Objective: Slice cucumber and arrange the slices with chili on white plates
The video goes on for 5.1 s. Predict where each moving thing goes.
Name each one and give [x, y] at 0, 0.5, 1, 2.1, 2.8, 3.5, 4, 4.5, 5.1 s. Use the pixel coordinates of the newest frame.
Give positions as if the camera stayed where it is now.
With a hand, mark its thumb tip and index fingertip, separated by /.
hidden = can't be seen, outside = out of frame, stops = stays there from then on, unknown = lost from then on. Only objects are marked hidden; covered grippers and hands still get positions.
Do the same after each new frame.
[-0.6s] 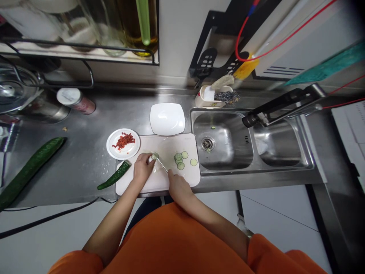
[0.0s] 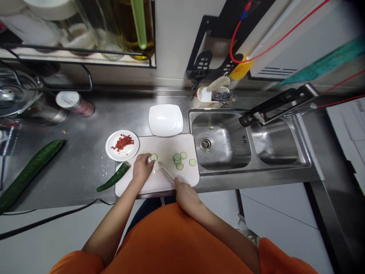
kitchen knife: [169, 175] [175, 177] [176, 176] [177, 174] [169, 171] [168, 171] [171, 176] [176, 179] [178, 179]
round cucumber slice: [154, 157] [146, 157] [145, 156] [145, 156] [145, 156] [145, 156] [145, 156] hidden hidden
round cucumber slice: hidden hidden [175, 156] [159, 160] [159, 160] [158, 159] [158, 159] [144, 156] [143, 157]
left hand: [153, 160]/[152, 155] [141, 159]/[142, 158] [173, 157]/[174, 152] [156, 159]/[157, 158] [157, 162]/[156, 157] [157, 163]/[156, 158] [157, 163]/[156, 159] [140, 157]/[139, 156] [176, 164]/[178, 162]
right hand: [183, 191]/[175, 184] [190, 193]/[181, 188] [189, 190]/[182, 187] [192, 190]/[183, 184] [180, 187]/[174, 179] [179, 186]/[173, 179] [185, 192]/[177, 186] [192, 196]/[183, 190] [190, 192]/[183, 190]

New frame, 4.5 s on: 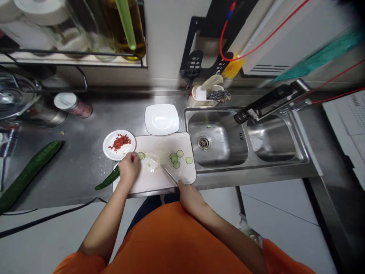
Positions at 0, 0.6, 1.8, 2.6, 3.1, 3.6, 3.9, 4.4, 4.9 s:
kitchen knife: [173, 177] [174, 177] [173, 172] [167, 170] [167, 170] [167, 171] [172, 175] stops
round cucumber slice: [173, 156] [173, 157] [157, 159] [157, 159] [157, 159] [157, 159] [157, 159] [141, 156] [141, 156]
left hand: [136, 156]/[136, 155] [172, 162]/[175, 161] [153, 158]/[155, 152] [154, 162]/[154, 157] [154, 162]/[155, 157] [154, 162]/[155, 158] [154, 162]/[155, 161] [136, 158]/[136, 156] [173, 160]/[175, 157]
right hand: [188, 192]/[179, 187] [186, 189]/[180, 187] [186, 187]/[179, 181] [178, 183]/[172, 179] [177, 183]/[172, 178] [177, 184]/[172, 178] [185, 190]/[178, 187] stops

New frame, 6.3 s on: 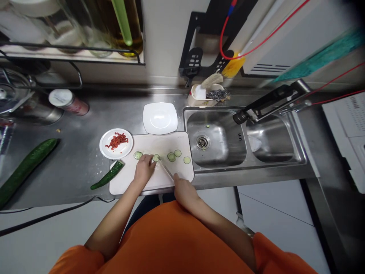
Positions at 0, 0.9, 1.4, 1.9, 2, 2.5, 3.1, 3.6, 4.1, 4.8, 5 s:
round cucumber slice: [156, 158] [156, 158] [156, 158] [153, 157] [147, 156] [141, 155] stops
round cucumber slice: [172, 158] [172, 158] [172, 158] [172, 158] [172, 158] [172, 158] [172, 157] [171, 156] [165, 154] [157, 161] [157, 160]
left hand: [154, 162]/[154, 156] [154, 162]/[154, 157] [154, 162]/[154, 157] [150, 159]/[149, 161] [144, 157]/[142, 158] [139, 155]/[139, 154] [168, 159]/[169, 156] [169, 159]/[169, 157] [165, 156]/[166, 154] [153, 164]/[156, 158] [153, 163]/[154, 159]
right hand: [181, 186]/[175, 179] [176, 183]/[171, 179] [176, 185]/[171, 180] [185, 192]/[178, 187] [186, 192]/[178, 186] [186, 192]/[178, 187] [184, 190]/[178, 187] [184, 190]/[178, 187] [185, 192]/[178, 187] [186, 190]/[179, 183] [185, 188]/[178, 180]

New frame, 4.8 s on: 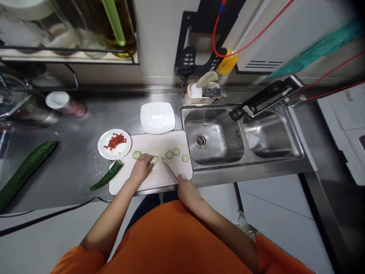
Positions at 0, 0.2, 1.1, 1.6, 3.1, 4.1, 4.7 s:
kitchen knife: [173, 172] [171, 170] [165, 171] [168, 176] [171, 176] [170, 163] [169, 166]
round cucumber slice: [155, 160] [155, 159] [155, 159] [155, 159] [137, 154] stops
round cucumber slice: [169, 155] [169, 155] [169, 155] [169, 155] [169, 154] [154, 157] [156, 156]
left hand: [152, 163]/[154, 157] [151, 163]/[153, 158] [151, 164]/[153, 159] [153, 162]/[154, 156] [167, 157]/[166, 155] [150, 155]/[153, 153] [153, 159]/[154, 154]
right hand: [185, 188]/[178, 181] [183, 186]/[177, 178] [175, 185]/[170, 180] [182, 192]/[175, 186] [184, 190]/[177, 186] [180, 176]/[174, 170] [179, 178]/[174, 172]

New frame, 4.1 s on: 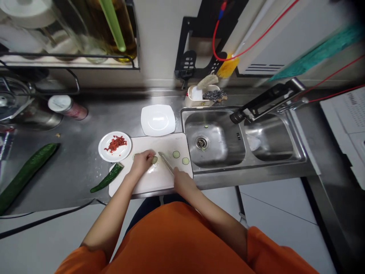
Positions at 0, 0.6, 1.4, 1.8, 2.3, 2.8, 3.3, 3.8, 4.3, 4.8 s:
kitchen knife: [170, 166] [169, 169] [171, 169] [170, 168] [168, 169] [166, 169] [167, 170] [172, 175] stops
round cucumber slice: [154, 160] [156, 159] [153, 158] [156, 159] [156, 158] [156, 158] [156, 158] [157, 159] [137, 157] [136, 156]
left hand: [150, 158]/[153, 156] [154, 161]/[154, 156] [151, 160]/[151, 158] [152, 163]/[152, 161] [153, 162]/[154, 157] [154, 162]/[154, 158] [154, 161]/[154, 157] [154, 160]/[155, 160] [133, 158]/[132, 157] [170, 155]/[170, 151]
right hand: [180, 179]/[174, 173] [179, 181]/[174, 175] [182, 182]/[177, 177] [182, 183]/[176, 177] [178, 182]/[173, 176] [176, 181]/[172, 177] [177, 184]/[172, 178] [186, 192]/[179, 186] stops

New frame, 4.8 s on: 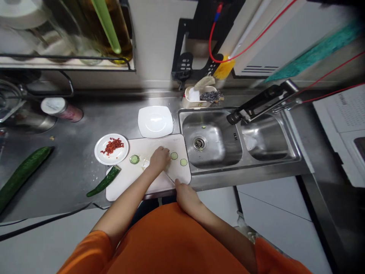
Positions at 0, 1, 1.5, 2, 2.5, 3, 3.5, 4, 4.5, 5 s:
kitchen knife: [170, 177] [172, 173] [165, 170] [162, 169] [162, 169] [166, 175] [168, 175] [169, 176] [172, 179] [169, 175]
round cucumber slice: [174, 155] [152, 158] [152, 159] [152, 159] [152, 159] [152, 159] [135, 159] stops
round cucumber slice: [184, 162] [184, 162] [184, 162] [184, 162] [184, 162] [184, 162] [184, 162] [184, 162] [185, 162] [163, 153]
left hand: [168, 157]/[168, 153] [150, 159]/[149, 159] [150, 162]/[150, 158] [150, 162]/[151, 158] [150, 162]/[151, 158] [151, 161]/[151, 160] [130, 160]/[130, 161] [166, 158]/[168, 155] [181, 162]/[182, 160] [160, 154]/[159, 154]
right hand: [184, 191]/[176, 186] [185, 189]/[178, 184] [176, 182]/[170, 175] [172, 180]/[167, 174] [172, 180]/[167, 176] [179, 189]/[172, 183] [183, 191]/[175, 186] [180, 188]/[174, 185] [180, 187]/[174, 185] [181, 189]/[175, 182]

